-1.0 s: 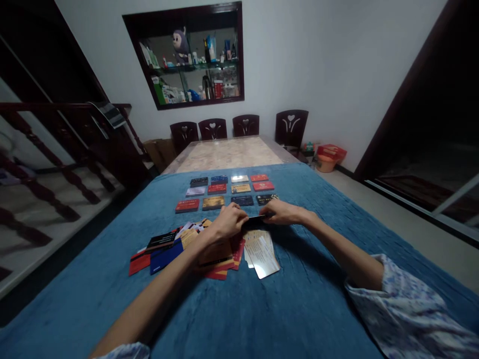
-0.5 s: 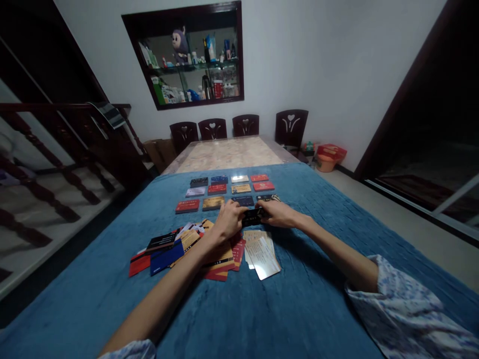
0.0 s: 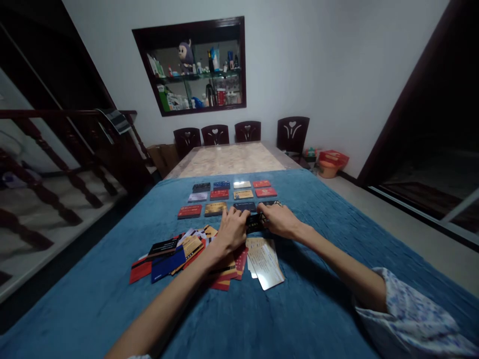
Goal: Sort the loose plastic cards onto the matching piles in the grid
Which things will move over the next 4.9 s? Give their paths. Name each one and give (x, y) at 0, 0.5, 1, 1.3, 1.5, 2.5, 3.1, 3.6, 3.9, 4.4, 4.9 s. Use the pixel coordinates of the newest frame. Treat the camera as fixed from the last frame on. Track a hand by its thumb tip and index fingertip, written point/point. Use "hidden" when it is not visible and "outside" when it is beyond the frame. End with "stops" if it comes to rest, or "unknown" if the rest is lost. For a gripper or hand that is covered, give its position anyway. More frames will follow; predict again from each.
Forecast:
black card with gold markings: (254, 221) (256, 222) (258, 216) (266, 204) (270, 198) (273, 204) (270, 206) stops
left hand: (243, 226)/(249, 217) (245, 231)/(247, 218) (247, 229)/(250, 211) (253, 215)/(257, 200) (258, 209)/(261, 195) (263, 213)/(262, 208) (255, 214)/(256, 207) (220, 234)/(226, 230) (211, 249)/(218, 246) (213, 278)/(213, 270) (211, 280)/(213, 271)
right hand: (266, 221)/(259, 213) (269, 229)/(257, 215) (269, 225)/(258, 209) (275, 213)/(266, 198) (276, 206)/(270, 193) (280, 211)/(274, 202) (280, 212)/(275, 203) (268, 205)/(265, 205) (248, 217)/(247, 220) (233, 268)/(231, 260) (237, 272)/(234, 263)

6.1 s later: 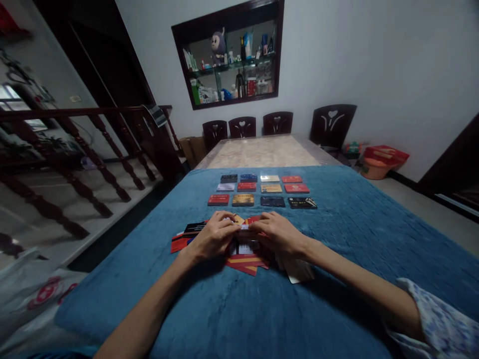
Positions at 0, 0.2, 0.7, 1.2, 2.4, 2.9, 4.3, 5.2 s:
yellow card with black stripe: (245, 233) (246, 231) (248, 228) (250, 223) (266, 200) (271, 188) stops
left hand: (232, 231)/(245, 230) (230, 232)/(246, 225) (237, 240)/(244, 219) (233, 231)/(245, 214) (254, 209)/(258, 197) (261, 194)/(262, 189) (262, 192)/(263, 189) (249, 201)/(253, 199)
right hand: (255, 235)/(249, 232) (255, 233)/(244, 225) (257, 229)/(247, 218) (261, 229)/(249, 214) (274, 210)/(272, 200) (280, 194)/(278, 190) (282, 191)/(279, 192) (276, 193)/(270, 190)

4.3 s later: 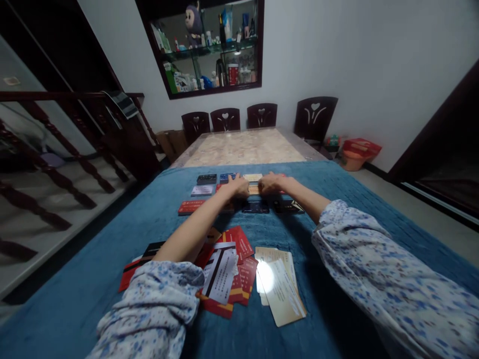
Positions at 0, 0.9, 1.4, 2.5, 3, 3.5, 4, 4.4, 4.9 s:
pale lavender card with black stripe: (220, 272) (220, 272) (220, 272) (233, 258) (237, 247) (239, 243) (240, 229) (238, 225) (238, 223)
left hand: (243, 196)/(246, 192) (227, 209)/(232, 206) (218, 235)/(223, 231) (230, 274)/(237, 245) (231, 263)/(235, 246) (230, 252)/(236, 248) (226, 230)/(234, 233) (222, 228)/(234, 218) (224, 228)/(232, 220)
right hand: (266, 194)/(263, 194) (258, 198)/(253, 193) (247, 219)/(239, 216) (242, 245)/(238, 238) (244, 261)/(240, 243) (250, 251)/(243, 242) (252, 226)/(243, 224) (251, 224)/(245, 216) (250, 225)/(245, 214)

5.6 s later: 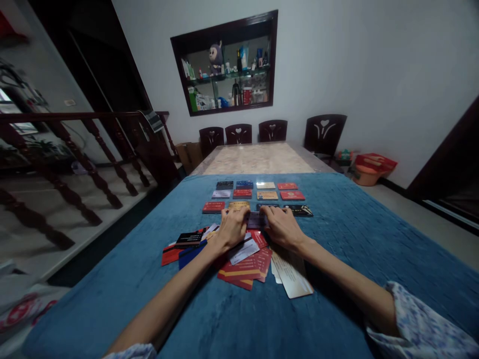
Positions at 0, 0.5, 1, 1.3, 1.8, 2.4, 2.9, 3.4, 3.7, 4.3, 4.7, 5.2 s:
pale lavender card with black stripe: (255, 220) (254, 217) (248, 213) (238, 207) (222, 195) (217, 189) (218, 190) (218, 191) (218, 191) (216, 192) (214, 194) (214, 194)
left hand: (243, 221)/(250, 214) (245, 228)/(250, 210) (239, 224)/(245, 208) (229, 218)/(237, 205) (218, 207)/(223, 197) (212, 200)/(218, 196) (212, 199)/(218, 196) (213, 201)/(218, 198) (213, 200)/(218, 198) (213, 200)/(218, 199) (208, 199)/(214, 196) (198, 213)/(206, 210)
right hand: (268, 225)/(261, 212) (268, 223)/(260, 209) (260, 224)/(255, 208) (249, 218)/(248, 205) (230, 207)/(235, 197) (226, 200)/(229, 194) (227, 200)/(229, 195) (227, 200)/(229, 195) (228, 200)/(229, 194) (228, 199)/(229, 193) (226, 194)/(227, 191) (219, 203)/(219, 206)

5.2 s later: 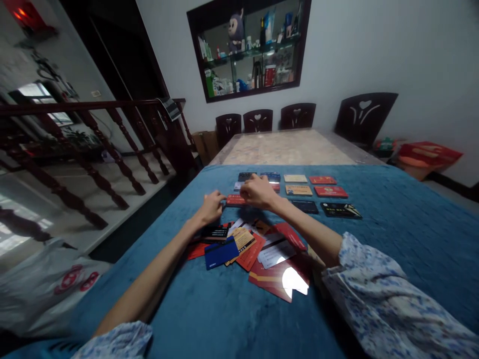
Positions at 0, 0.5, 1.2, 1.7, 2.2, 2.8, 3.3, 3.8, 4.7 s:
black card with white text: (217, 231) (214, 232) (211, 233) (216, 223) (220, 218) (221, 214) (223, 210) (228, 201) (245, 175)
left hand: (221, 204)/(228, 201) (212, 223)/(218, 222) (210, 242)/(214, 231) (206, 224)/(210, 225) (211, 221)/(215, 213) (212, 215)/(216, 209) (213, 221)/(219, 204) (217, 210)/(225, 195) (237, 183)/(240, 175)
right hand: (244, 195)/(243, 198) (223, 231)/(223, 224) (221, 244)/(224, 234) (229, 220)/(229, 224) (234, 221)/(225, 213) (236, 220)/(227, 204) (234, 217)/(229, 202) (239, 210)/(235, 197) (253, 181)/(252, 174)

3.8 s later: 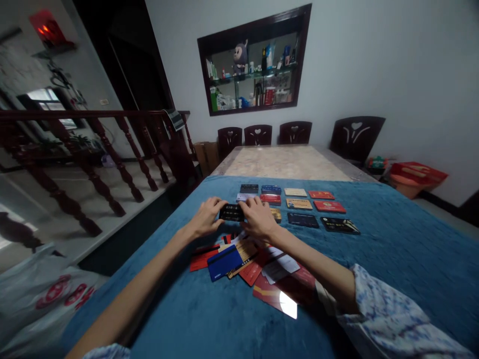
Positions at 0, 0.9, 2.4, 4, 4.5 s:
black card with white text: (232, 212) (248, 187) stops
left hand: (221, 221)/(229, 206) (240, 194)/(243, 187) (241, 192)/(247, 190) (239, 191)/(245, 183) (234, 189)/(238, 189)
right hand: (243, 222)/(239, 208) (256, 193)/(255, 186) (257, 194)/(257, 189) (253, 194)/(257, 186) (255, 187)/(255, 187)

